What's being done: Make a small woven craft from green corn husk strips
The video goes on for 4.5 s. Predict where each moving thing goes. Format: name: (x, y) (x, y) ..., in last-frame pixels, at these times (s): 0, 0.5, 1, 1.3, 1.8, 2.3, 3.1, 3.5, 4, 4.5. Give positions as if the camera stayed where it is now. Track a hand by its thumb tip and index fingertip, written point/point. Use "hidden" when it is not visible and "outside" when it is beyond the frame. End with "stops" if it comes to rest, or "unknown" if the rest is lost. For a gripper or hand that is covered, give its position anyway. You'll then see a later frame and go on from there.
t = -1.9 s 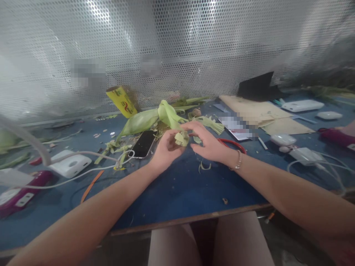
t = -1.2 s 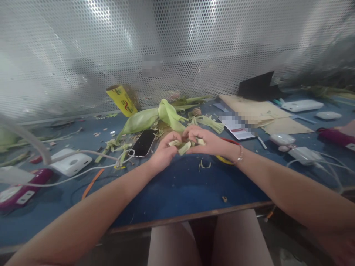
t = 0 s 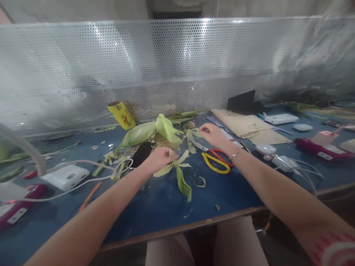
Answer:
broad light green corn husk bunch: (157, 129) (157, 129) (157, 129) (157, 129) (157, 129) (157, 128) (157, 129) (159, 127) (159, 133) (143, 132)
long green corn husk bunch with stalk: (182, 116) (182, 116) (182, 116) (182, 116) (182, 116) (182, 116) (182, 116) (182, 116) (182, 116) (175, 117)
small pale corn husk scrap: (198, 134) (204, 134) (202, 121) (189, 133) (205, 127) (198, 133) stops
left hand: (179, 157)/(176, 160) (169, 148)/(169, 151) (172, 150)/(170, 154) (177, 155)/(182, 147) (176, 155)/(179, 152) (166, 149)/(168, 145) (166, 152)/(170, 150) (159, 147)/(161, 142) (151, 130)/(151, 129) (137, 127)/(138, 128)
right hand: (202, 132)/(200, 132) (205, 135)/(203, 131) (203, 120)/(202, 125) (189, 126)/(187, 132) (210, 124)/(211, 118) (176, 137)/(179, 131) (172, 134)/(173, 128) (188, 124)/(184, 123) (157, 126)/(154, 125) (180, 126)/(178, 123)

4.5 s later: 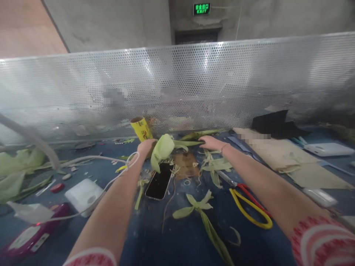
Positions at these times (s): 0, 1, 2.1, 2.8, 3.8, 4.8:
broad light green corn husk bunch: (161, 150) (152, 148) stops
long green corn husk bunch with stalk: (195, 136) (195, 119) (206, 142) (212, 147) (211, 143) (191, 138)
right hand: (201, 146)/(199, 142) (215, 130)/(208, 125) (223, 131)/(221, 136) (215, 163)/(216, 170) (217, 167)/(213, 145) (197, 163)/(203, 168)

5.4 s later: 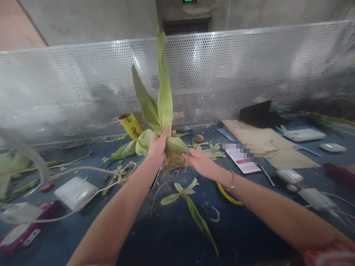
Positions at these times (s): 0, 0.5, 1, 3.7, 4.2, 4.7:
broad light green corn husk bunch: (140, 145) (140, 145) (140, 145) (140, 145) (141, 143) (164, 139)
long green corn husk bunch with stalk: (163, 127) (143, 122) (146, 129) (149, 120) (183, 132) (193, 134)
left hand: (170, 125)/(171, 130) (145, 116)/(149, 122) (142, 122)/(145, 126) (169, 131)/(169, 131) (144, 149)/(135, 141) (183, 150)/(182, 140)
right hand: (182, 154)/(186, 160) (178, 161)/(184, 168) (181, 177)/(189, 186) (177, 141)/(180, 130) (205, 143)/(205, 137) unknown

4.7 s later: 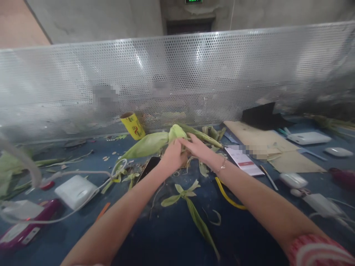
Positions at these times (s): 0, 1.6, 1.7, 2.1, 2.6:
broad light green corn husk bunch: (165, 139) (177, 149) stops
left hand: (184, 151)/(184, 141) (178, 145)/(169, 137) (177, 150)/(170, 136) (169, 157)/(169, 147) unknown

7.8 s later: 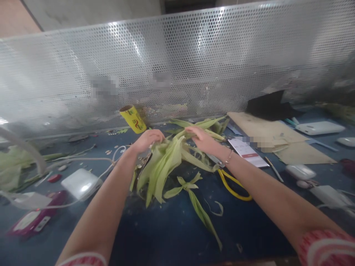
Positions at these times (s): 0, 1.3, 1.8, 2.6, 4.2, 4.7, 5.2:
broad light green corn husk bunch: (167, 157) (179, 159) (181, 166) (182, 174) (166, 208) (160, 155) (164, 123)
single long corn husk leaf: hidden (207, 115) (204, 115) hidden (230, 109) (288, 134) (227, 147)
left hand: (163, 137)/(162, 146) (175, 135)/(176, 142) (178, 138)/(179, 134) (190, 156)/(179, 153) (176, 191)/(183, 172) (158, 139)/(157, 142) (180, 134)/(177, 132)
right hand: (195, 138)/(184, 129) (187, 131)/(192, 137) (188, 135)/(194, 123) (196, 140)/(190, 145) (171, 175)/(194, 171) (225, 104)/(225, 109) unknown

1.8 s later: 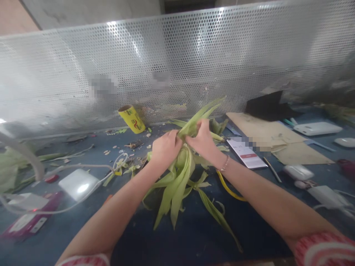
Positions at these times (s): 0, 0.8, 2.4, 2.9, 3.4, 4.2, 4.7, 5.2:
broad light green corn husk bunch: (180, 167) (180, 174) (163, 210) (158, 156) (162, 124) (158, 132) stops
single long corn husk leaf: (202, 115) hidden (227, 110) (285, 135) (225, 148) (159, 161) (162, 173) (164, 175)
red and yellow handled scissors: (230, 181) (230, 181) (230, 181) (230, 181) (230, 181) (236, 183) (220, 165) (228, 161)
left hand: (176, 138)/(178, 135) (188, 157)/(177, 154) (172, 192)/(181, 173) (155, 139)/(155, 142) (178, 134)/(176, 132) (172, 149)/(171, 154) (176, 162)/(174, 160) (176, 161)/(175, 157)
right hand: (187, 136)/(193, 123) (195, 141)/(188, 145) (167, 176)/(191, 172) (223, 105)/(223, 109) unknown

